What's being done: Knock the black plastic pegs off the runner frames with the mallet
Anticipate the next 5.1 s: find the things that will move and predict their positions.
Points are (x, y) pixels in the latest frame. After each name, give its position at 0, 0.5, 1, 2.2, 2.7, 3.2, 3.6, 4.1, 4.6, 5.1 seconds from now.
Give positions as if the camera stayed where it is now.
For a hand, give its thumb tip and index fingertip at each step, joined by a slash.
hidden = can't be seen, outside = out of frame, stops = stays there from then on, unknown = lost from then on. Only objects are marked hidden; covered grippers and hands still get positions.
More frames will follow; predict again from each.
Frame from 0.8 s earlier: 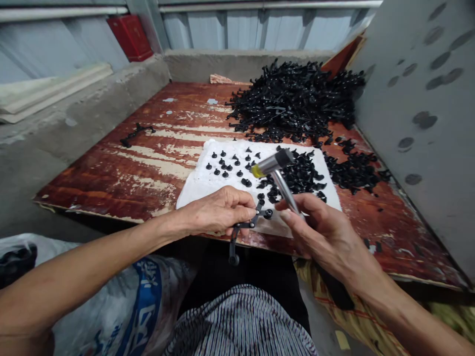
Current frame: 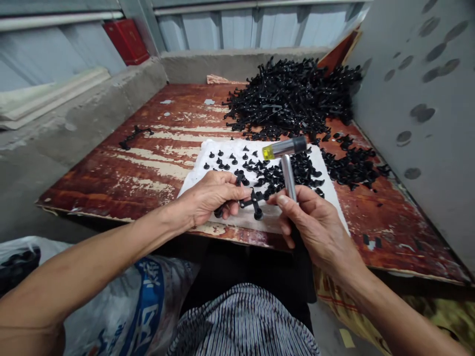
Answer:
mallet with yellow and black tips: (291, 192) (305, 196) (304, 196) (318, 190) (303, 204) (251, 208) (276, 220) (264, 214) (273, 217) (283, 219)
black plastic runner frame: (246, 201) (244, 191) (245, 192) (245, 192) (241, 190) (202, 192) (219, 195) (214, 195) (207, 193) (218, 195)
left hand: (254, 193)/(246, 195) (248, 187)/(240, 185) (249, 187)/(242, 186) (249, 188)/(238, 183) (243, 186)/(237, 183) (207, 188)/(198, 185) (220, 191)/(210, 187) (218, 191)/(208, 188) (211, 191)/(202, 187) (221, 191)/(211, 187)
right hand: (276, 195)/(279, 203) (291, 202)/(293, 211) (290, 201)/(292, 210) (312, 224)/(306, 180) (308, 228)/(306, 188) (273, 232)/(250, 200) (287, 238)/(271, 204) (281, 234)/(259, 201) unknown

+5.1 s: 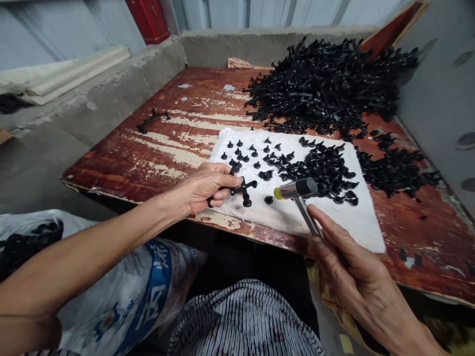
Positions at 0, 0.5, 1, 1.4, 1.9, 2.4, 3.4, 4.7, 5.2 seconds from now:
mallet with yellow and black tips: (310, 222) (314, 222) (315, 220) (315, 221) (319, 219) (354, 213) (333, 213) (354, 207) (358, 210)
black plastic runner frame: (237, 188) (255, 194) (256, 194) (256, 195) (256, 195) (257, 194) (252, 184) hidden hidden
left hand: (240, 183)/(231, 179) (256, 189)/(249, 184) (258, 191)/(251, 185) (257, 189)/(252, 184) (260, 190)/(253, 184) (260, 190)/(253, 187) (263, 180)/(250, 177) unknown
right hand: (316, 244)/(308, 207) (319, 238)/(308, 206) (319, 238)/(307, 206) (316, 240)/(308, 207) (323, 240)/(313, 201) (338, 244)/(338, 190) (335, 225)/(329, 199) (359, 215)/(342, 193) (350, 223)/(357, 190)

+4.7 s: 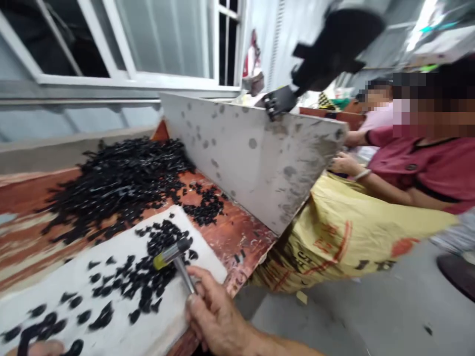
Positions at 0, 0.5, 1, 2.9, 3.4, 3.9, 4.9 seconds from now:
mallet with yellow and black tips: (188, 283) (190, 284) (189, 290) hidden hidden (189, 289) (196, 289)
black plastic runner frame: hidden hidden hidden hidden (80, 243) (103, 284) (181, 337)
right hand: (186, 297)/(181, 272) (190, 304)/(181, 269) (191, 306)/(184, 275) unknown

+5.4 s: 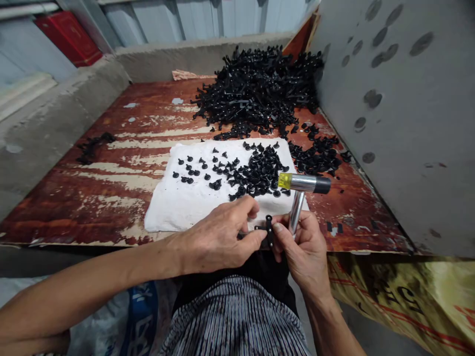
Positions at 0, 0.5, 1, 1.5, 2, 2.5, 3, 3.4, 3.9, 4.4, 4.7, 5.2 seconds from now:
mallet with yellow and black tips: (294, 221) (292, 221) (288, 218) (288, 218) (287, 218) stops
black plastic runner frame: (265, 234) (248, 234) (227, 214) (201, 193) (191, 204) (204, 189) (202, 182) (192, 200) (192, 202) stops
left hand: (260, 234)/(259, 225) (253, 228)/(245, 239) (234, 208)/(223, 217) (212, 185)/(198, 194) (199, 198)/(192, 208) (211, 183)/(198, 192) (208, 174)/(199, 183) (200, 192)/(194, 201) (199, 194)/(194, 201) (199, 193)/(192, 203) (200, 193)/(193, 203) (203, 195)/(194, 204)
right hand: (276, 221)/(284, 222) (279, 224)/(278, 227) (277, 221)/(278, 225) (277, 222)/(277, 223) stops

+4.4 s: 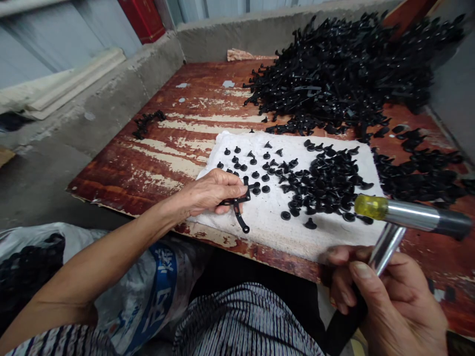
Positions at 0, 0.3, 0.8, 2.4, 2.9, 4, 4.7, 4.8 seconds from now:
mallet with yellow and black tips: (382, 256) (382, 256) (381, 255) (274, 197) (300, 200) (368, 251) stops
black plastic runner frame: (239, 200) (239, 200) (240, 202) (240, 205) (252, 235) (265, 212) stops
left hand: (248, 191)/(241, 201) (249, 191)/(242, 201) (252, 194)/(242, 204) (245, 196)/(238, 208) (260, 226)/(244, 237) (274, 210)/(270, 212) (274, 209)/(270, 209) (275, 209)/(270, 207)
right hand: (354, 256)/(353, 258) (353, 256)/(351, 258) (354, 258)/(353, 256) (302, 231)/(280, 181) (281, 209)/(286, 210) (351, 253)/(331, 246) (358, 255)/(331, 245) (358, 254)/(331, 245)

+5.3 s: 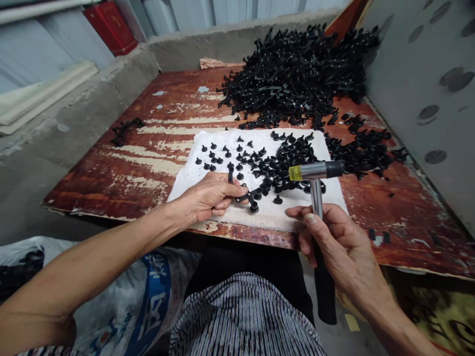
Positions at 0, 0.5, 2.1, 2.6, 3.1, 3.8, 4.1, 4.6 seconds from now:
mallet with yellow and black tips: (318, 209) (317, 208) hidden (319, 204) (297, 198) (313, 212) stops
black plastic runner frame: (238, 194) (239, 193) (240, 192) (242, 193) (243, 194) (222, 188) (222, 188) (224, 194)
left hand: (245, 192)/(239, 188) (246, 191)/(240, 186) (247, 192)/(240, 187) (249, 192)/(240, 187) (249, 192)/(242, 190) (227, 181)/(225, 186) (226, 182)/(223, 185) (233, 181)/(227, 192)

